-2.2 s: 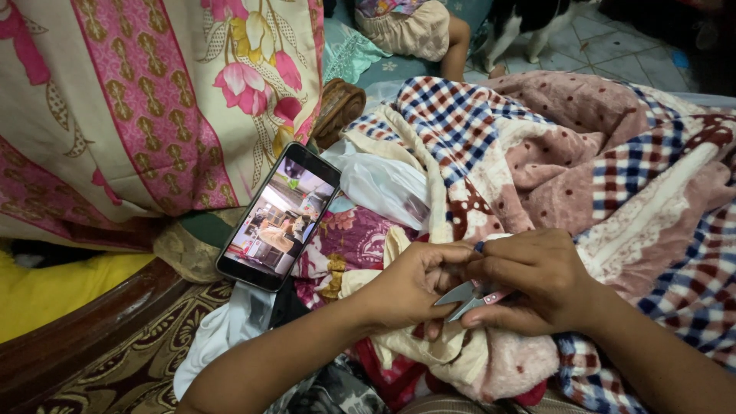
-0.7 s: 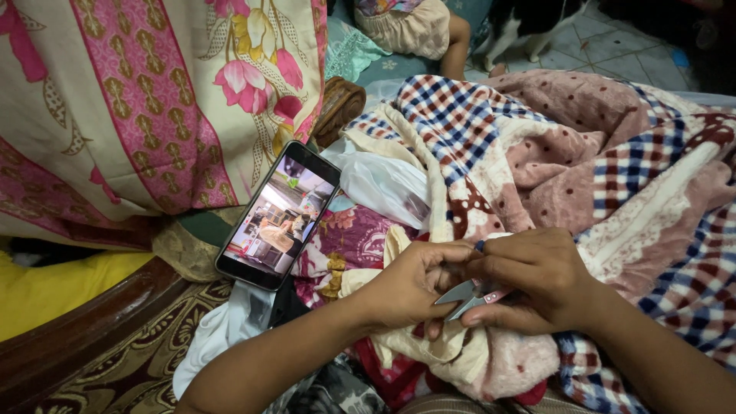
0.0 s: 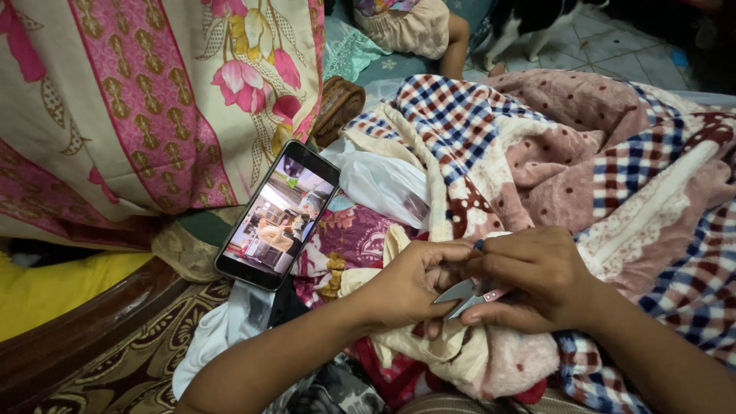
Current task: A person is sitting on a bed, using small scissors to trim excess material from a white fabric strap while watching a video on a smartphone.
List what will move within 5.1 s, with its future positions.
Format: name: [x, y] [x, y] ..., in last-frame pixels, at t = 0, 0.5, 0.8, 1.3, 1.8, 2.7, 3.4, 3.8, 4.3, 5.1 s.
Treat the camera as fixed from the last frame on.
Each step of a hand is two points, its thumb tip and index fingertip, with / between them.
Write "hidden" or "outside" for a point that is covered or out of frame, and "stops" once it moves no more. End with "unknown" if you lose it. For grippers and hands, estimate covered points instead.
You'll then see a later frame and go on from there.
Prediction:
small pink-handled thread scissors: [474, 296] [504, 288] [503, 288] [499, 295] [495, 298] [496, 298] [493, 297] [503, 296] [497, 300] [497, 300]
patchwork blanket edge with white fabric strap: [460, 340] [472, 343] stops
left hand: [481, 308]/[498, 276] [478, 338]/[509, 283] [476, 340]/[504, 279] [482, 329]/[517, 281] [477, 332]/[510, 284] [479, 333]/[516, 281] [480, 337]/[511, 289] [479, 349]/[521, 276] [476, 341]/[512, 271] [478, 340]/[516, 267]
right hand: [461, 324]/[470, 276] [510, 298]/[530, 273] [521, 260]/[526, 269] [508, 272]/[531, 279] [498, 273]/[529, 282] [500, 269]/[530, 280] [494, 272]/[526, 281] [510, 268]/[542, 283] [498, 274]/[527, 284] [497, 273]/[524, 284]

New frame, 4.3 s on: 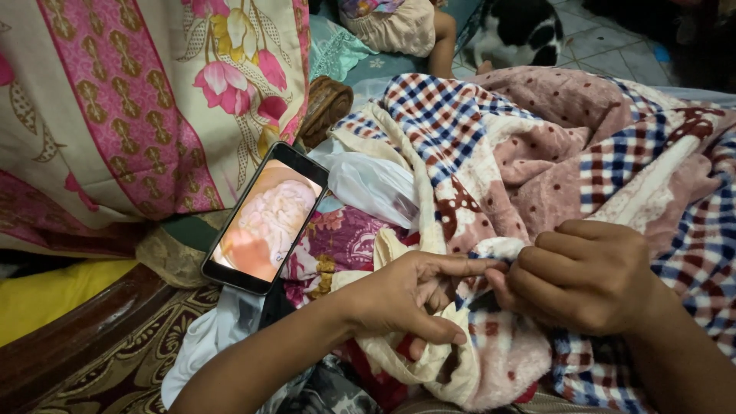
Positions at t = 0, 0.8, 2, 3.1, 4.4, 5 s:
small pink-handled thread scissors: [484, 299] [484, 299] [488, 297] [504, 283] [529, 278] [525, 251]
patchwork blanket edge with white fabric strap: [462, 348] [462, 348] [461, 347] [463, 351] [465, 329] [471, 339]
left hand: [465, 341]/[499, 270] [466, 340]/[503, 265] [466, 339]/[505, 266] [457, 352]/[492, 260] [470, 309]/[477, 291] [484, 313]/[488, 292]
right hand: [485, 273]/[514, 282] [484, 272]/[511, 282] [490, 267]/[527, 283] [529, 325]/[503, 271] [520, 268]/[512, 282] [497, 273]/[502, 296]

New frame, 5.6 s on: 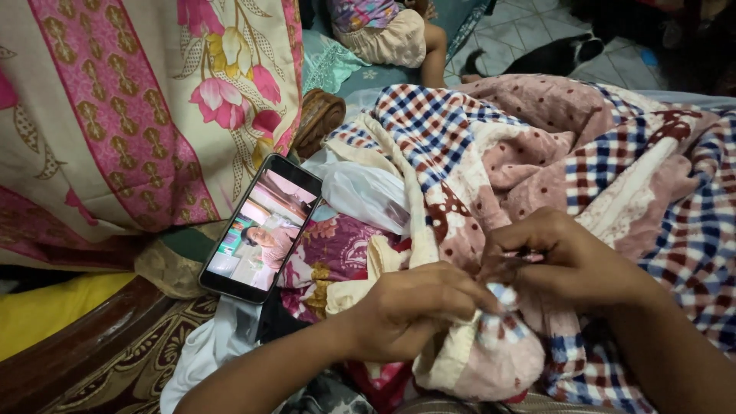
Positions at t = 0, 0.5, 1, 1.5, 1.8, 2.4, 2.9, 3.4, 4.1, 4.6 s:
small pink-handled thread scissors: [517, 260] [569, 286] [509, 330] [498, 331] [494, 331] [489, 338] [528, 305] [514, 282] [520, 288] [532, 283]
patchwork blanket edge with white fabric strap: [462, 334] [462, 349] [463, 350] [464, 350] [462, 348] [461, 352] [466, 350] [469, 359] [471, 339] [475, 331]
left hand: [461, 310]/[471, 319] [467, 335]/[464, 332] [460, 337]/[468, 334] [466, 345]/[462, 352] [464, 338]/[465, 350] [466, 348]/[466, 360] [471, 358]/[462, 360] [479, 344]/[490, 336] [472, 334]/[464, 323] [453, 310]/[486, 310]
right hand: [489, 275]/[487, 286] [582, 331]/[552, 275] [509, 297]/[547, 302] [496, 299]/[547, 311] [493, 304]/[543, 312] [489, 315]/[535, 321] [565, 337]/[552, 290] [490, 337]/[480, 314] [494, 326]/[480, 311] [496, 313]/[494, 303]

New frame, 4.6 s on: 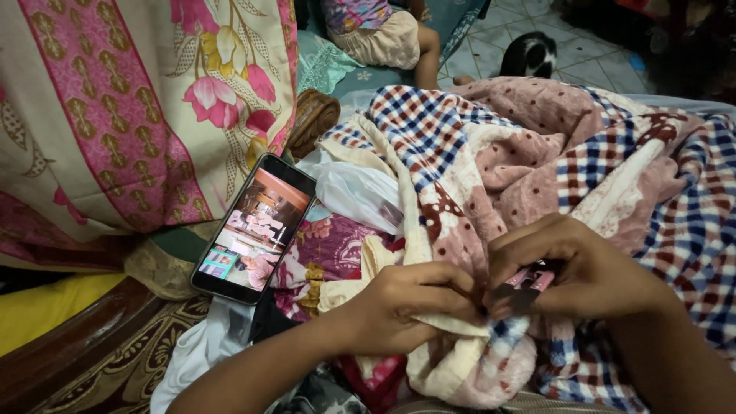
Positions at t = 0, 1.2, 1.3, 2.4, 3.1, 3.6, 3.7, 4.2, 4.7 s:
small pink-handled thread scissors: [526, 286] [512, 262] [519, 257] [512, 300] [518, 295] [502, 300] [500, 301] [513, 303] [516, 303]
patchwork blanket edge with white fabric strap: [469, 334] [459, 319] [459, 319] [460, 321] [461, 323] [458, 326] [458, 326] [460, 320] [461, 320]
left hand: [448, 313]/[480, 313] [417, 309]/[461, 294] [420, 307]/[457, 302] [445, 298]/[467, 298] [427, 299]/[465, 301] [439, 299]/[464, 297] [429, 296]/[460, 301] [434, 299]/[461, 303] [430, 299]/[457, 307]
right hand: [490, 316]/[488, 306] [490, 271]/[480, 260] [496, 264]/[489, 242] [502, 299]/[487, 276] [508, 284]/[490, 263] [492, 290]/[482, 271] [499, 289]/[480, 267] [484, 288]/[491, 269] [505, 286]/[493, 269]

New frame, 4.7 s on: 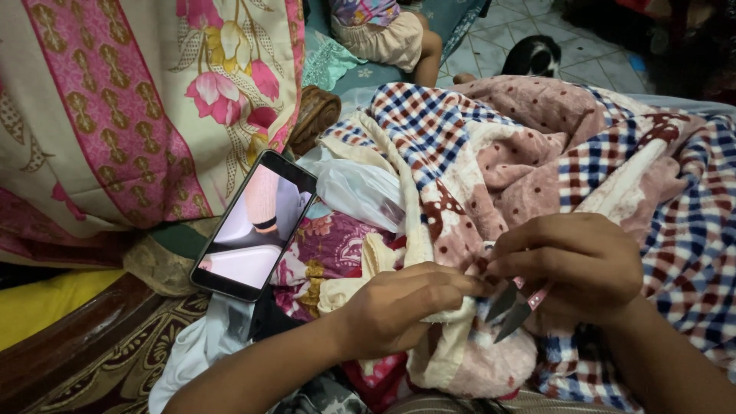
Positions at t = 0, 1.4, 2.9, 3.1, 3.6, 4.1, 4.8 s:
small pink-handled thread scissors: [517, 301] [503, 315] [517, 290] [525, 296] [534, 273] [529, 265] [518, 269]
patchwork blanket edge with white fabric strap: [461, 319] [469, 342] [467, 339] [469, 343] [467, 332] [466, 328] [459, 323]
left hand: [430, 297]/[458, 305] [454, 330]/[478, 327] [457, 321]/[463, 328] [443, 348]/[460, 340] [464, 316]/[475, 311] [459, 317]/[468, 324] [457, 321]/[470, 309]
right hand: [506, 285]/[494, 267] [500, 281]/[536, 293] [484, 318]/[480, 306] [488, 317]/[476, 313] [505, 297]/[487, 295] [489, 283]/[481, 286] [492, 280]/[477, 278]

